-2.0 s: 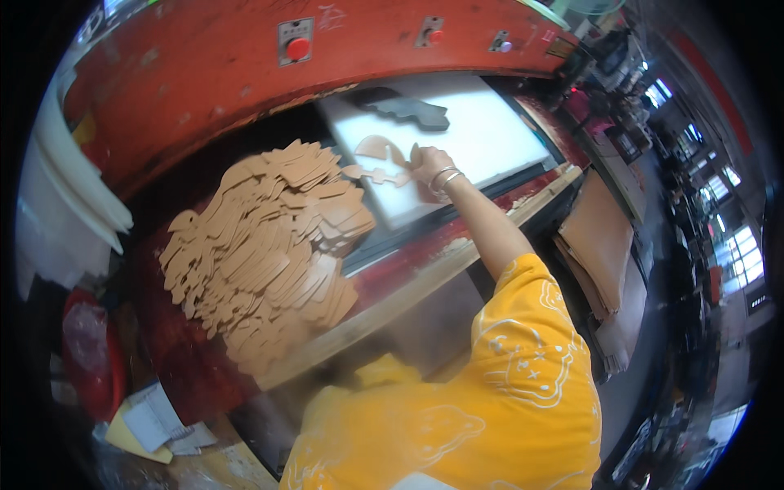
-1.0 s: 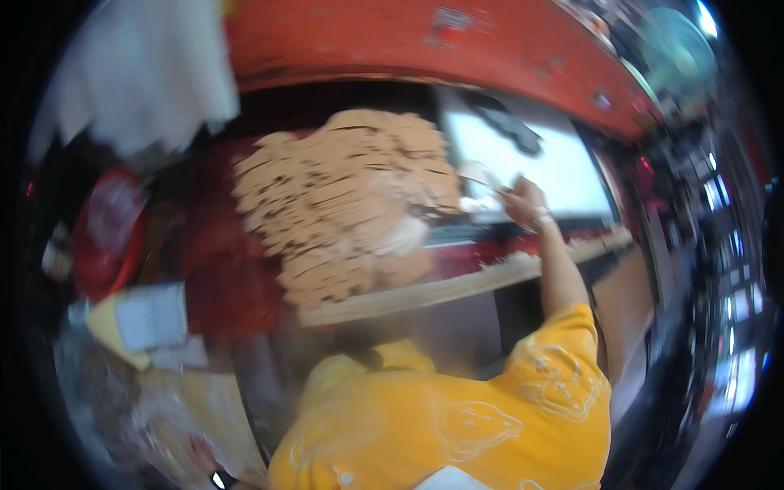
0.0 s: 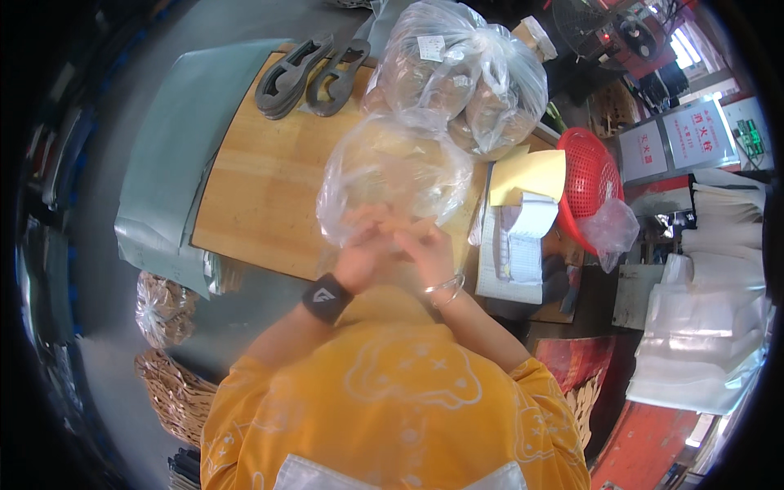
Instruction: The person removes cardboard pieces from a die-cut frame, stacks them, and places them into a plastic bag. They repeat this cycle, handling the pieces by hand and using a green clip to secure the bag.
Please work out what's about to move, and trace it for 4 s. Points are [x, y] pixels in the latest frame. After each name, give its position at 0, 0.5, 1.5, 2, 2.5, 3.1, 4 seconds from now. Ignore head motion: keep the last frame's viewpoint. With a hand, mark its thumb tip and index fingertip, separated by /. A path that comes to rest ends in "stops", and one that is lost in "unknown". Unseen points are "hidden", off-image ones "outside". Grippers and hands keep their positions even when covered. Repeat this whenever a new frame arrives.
single tan die-cut piece: [402, 230] [380, 206] [691, 261] [494, 275] [412, 252] [410, 254] [416, 223]
open clear plastic bag: [394, 178] [394, 178] [375, 177] stops
left hand: [390, 237]/[395, 212] [390, 218]/[400, 207] [375, 216]/[375, 192] [371, 224]/[374, 218] [412, 264]/[424, 232] [417, 255]/[420, 242] [395, 235]/[402, 244]
right hand: [401, 232]/[404, 223] [421, 217]/[404, 234] [489, 257]/[480, 253] [486, 280]/[483, 278] [449, 244]/[442, 229] [451, 237]/[449, 225] [434, 241]/[424, 225]

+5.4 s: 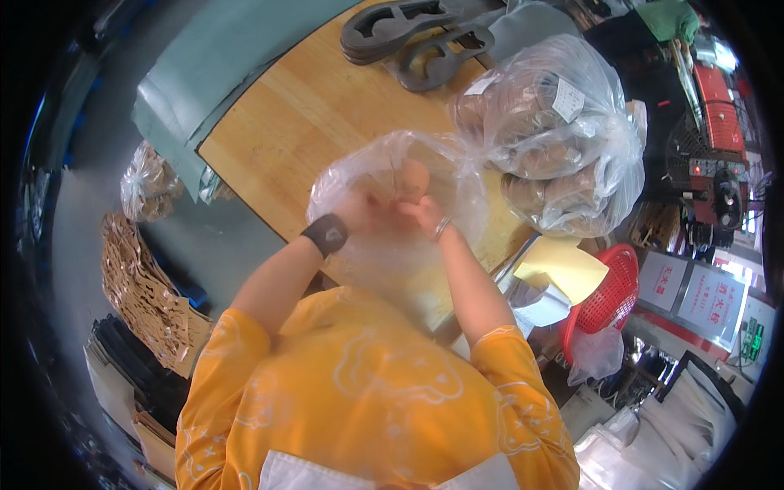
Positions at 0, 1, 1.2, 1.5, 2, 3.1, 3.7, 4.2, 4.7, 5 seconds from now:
single tan die-cut piece: [402, 191] [395, 185] [378, 186] [376, 183] [378, 183] [370, 174] [381, 186] [354, 204] [349, 210] [349, 202]
open clear plastic bag: [398, 196] [391, 184] [387, 186] [385, 185] [383, 186] [377, 179] [386, 181] [365, 198] [363, 196] [359, 191]
left hand: [372, 207]/[380, 205] [347, 231]/[354, 196] [342, 233]/[349, 200] [350, 217]/[358, 189] [363, 204]/[368, 169] [369, 168]/[378, 134] [373, 160]/[386, 151] [344, 227]/[348, 222] [345, 223]/[354, 213] [337, 229]/[349, 215]
right hand: [396, 206]/[391, 200] [388, 193]/[383, 187] [372, 196]/[373, 191] [378, 193]/[386, 189] [386, 189]/[393, 191] [385, 184]/[389, 190] [376, 198]/[370, 197] [368, 252]/[367, 247] [354, 247]/[358, 246] [357, 234]/[362, 234]

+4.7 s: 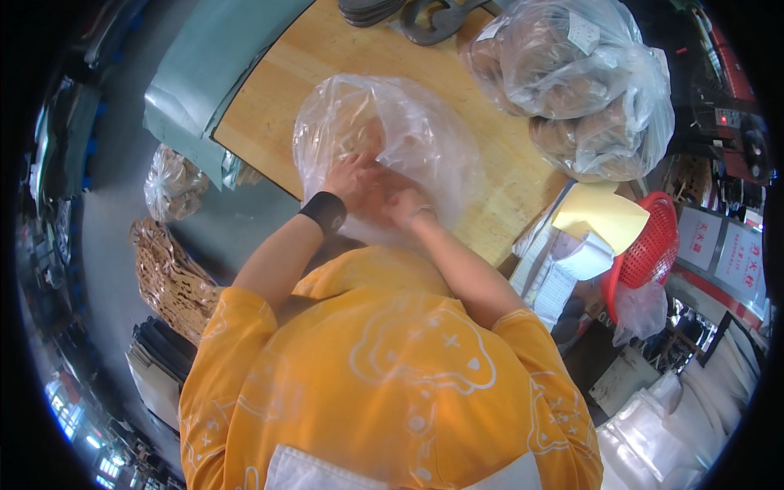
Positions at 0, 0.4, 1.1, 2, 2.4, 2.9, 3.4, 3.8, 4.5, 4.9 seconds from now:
single tan die-cut piece: [375, 171] [374, 164] [380, 159] [390, 157] [392, 152] [393, 151] [393, 156] [395, 160] [396, 149] [393, 147]
left hand: [372, 184]/[379, 174] [364, 192]/[375, 177] [377, 191]/[380, 178] [381, 181]/[388, 160] [380, 186]/[380, 162] [384, 175]/[392, 145] [385, 151]/[403, 130] [382, 152]/[400, 139] [377, 143]/[383, 132] [377, 189]/[377, 169]
right hand: [385, 209]/[389, 208] [386, 196]/[392, 196] [406, 189]/[403, 166] [409, 152]/[399, 132] [408, 151]/[405, 124] [408, 177]/[416, 155] [412, 130]/[418, 110] [413, 115]/[420, 116] [411, 124]/[421, 119] [414, 195]/[417, 175]

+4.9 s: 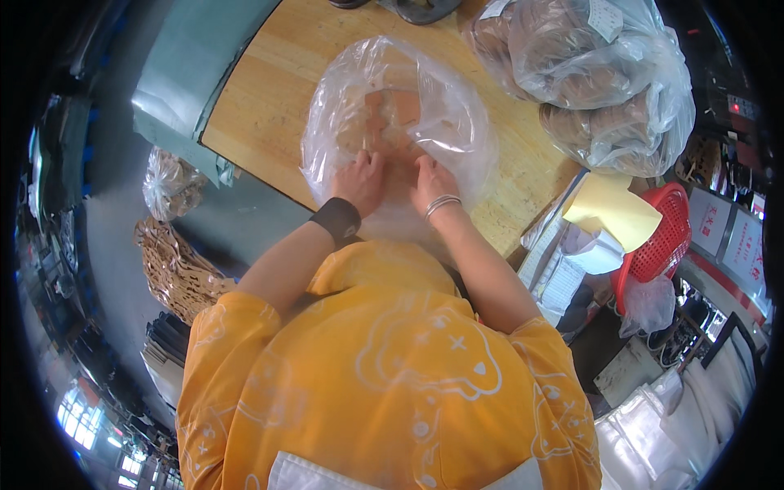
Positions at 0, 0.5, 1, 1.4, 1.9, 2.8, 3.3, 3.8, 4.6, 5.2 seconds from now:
open clear plastic bag: [397, 132] [397, 129] [395, 135] [398, 133] [400, 137] [407, 141] [413, 139] [464, 170] stops
stack of tan die-cut pieces: hidden hidden hidden hidden hidden hidden hidden hidden [509, 472] [510, 447]
left hand: [377, 182]/[375, 161] [390, 186]/[387, 166] [391, 187]/[383, 160] [387, 185]/[381, 167] [411, 203]/[421, 165] [398, 190]/[406, 176] [403, 189]/[415, 165] [390, 172]/[402, 147] [510, 446]/[534, 448] [520, 437]/[525, 435]
right hand: [416, 188]/[419, 166] [415, 184]/[418, 164] [412, 182]/[422, 161] [412, 179]/[419, 165] [423, 139]/[421, 109] [417, 183]/[416, 151] [428, 181]/[428, 149] [369, 193]/[378, 183] [457, 464]/[466, 464] [436, 468]/[442, 469]

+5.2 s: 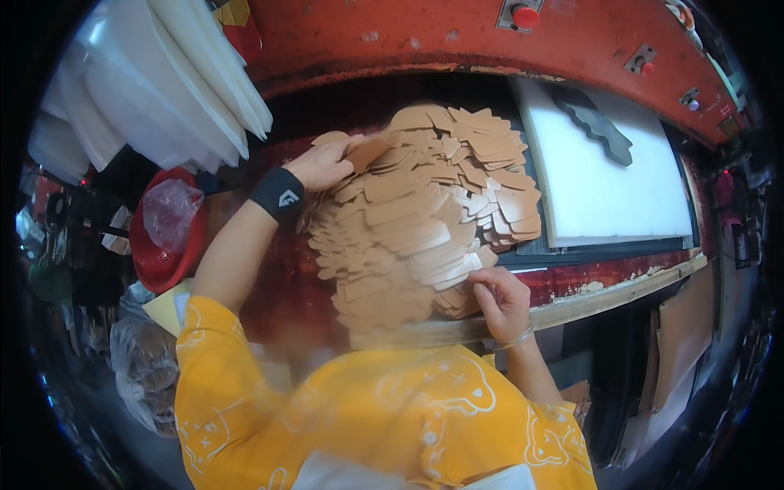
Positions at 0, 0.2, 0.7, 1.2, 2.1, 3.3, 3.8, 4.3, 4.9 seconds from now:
stack of tan die-cut pieces: [380, 171] [381, 170] [383, 174] [380, 172] [379, 181] [238, 125] [290, 246] [295, 246] [279, 226]
green air blow gun: hidden hidden hidden hidden hidden outside hidden hidden [237, 254]
left hand: [352, 180]/[365, 149] [354, 173]/[367, 153] [351, 185]/[369, 154] [342, 177]/[371, 152] [353, 202]/[373, 164] [233, 158]/[245, 123] [275, 239]/[291, 234] [273, 220]/[293, 217] [234, 213]/[259, 193]
right hand: [481, 285]/[476, 275] [478, 281]/[474, 272] [478, 278]/[475, 272] [478, 275]/[474, 271] [477, 272]/[475, 267] outside outside unknown

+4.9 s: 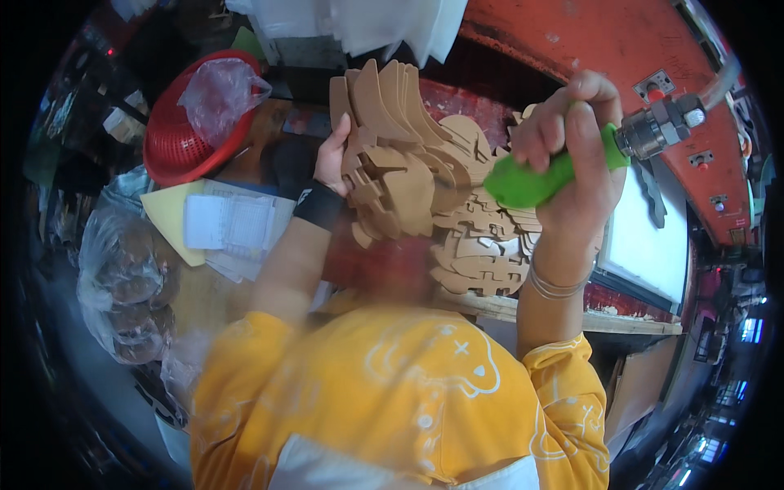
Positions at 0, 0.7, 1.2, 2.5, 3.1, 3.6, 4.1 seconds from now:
stack of tan die-cut pieces: [398, 153] [378, 139] [369, 125] [391, 132] [380, 162] [358, 115] [344, 177]
green air blow gun: [551, 169] [572, 213] [593, 215] [461, 100] stops
left hand: [338, 118]/[373, 109] [337, 107]/[372, 94] [334, 98]/[370, 87] [372, 105]/[386, 92] [379, 140]/[382, 111] [279, 170]/[347, 153] [333, 196]/[358, 171]
right hand: [580, 132]/[573, 107] [608, 148]/[595, 111] [668, 163]/[653, 117] [473, 102]/[470, 80] [405, 150]/[388, 129] [415, 128]/[397, 108] [383, 219]/[390, 148]

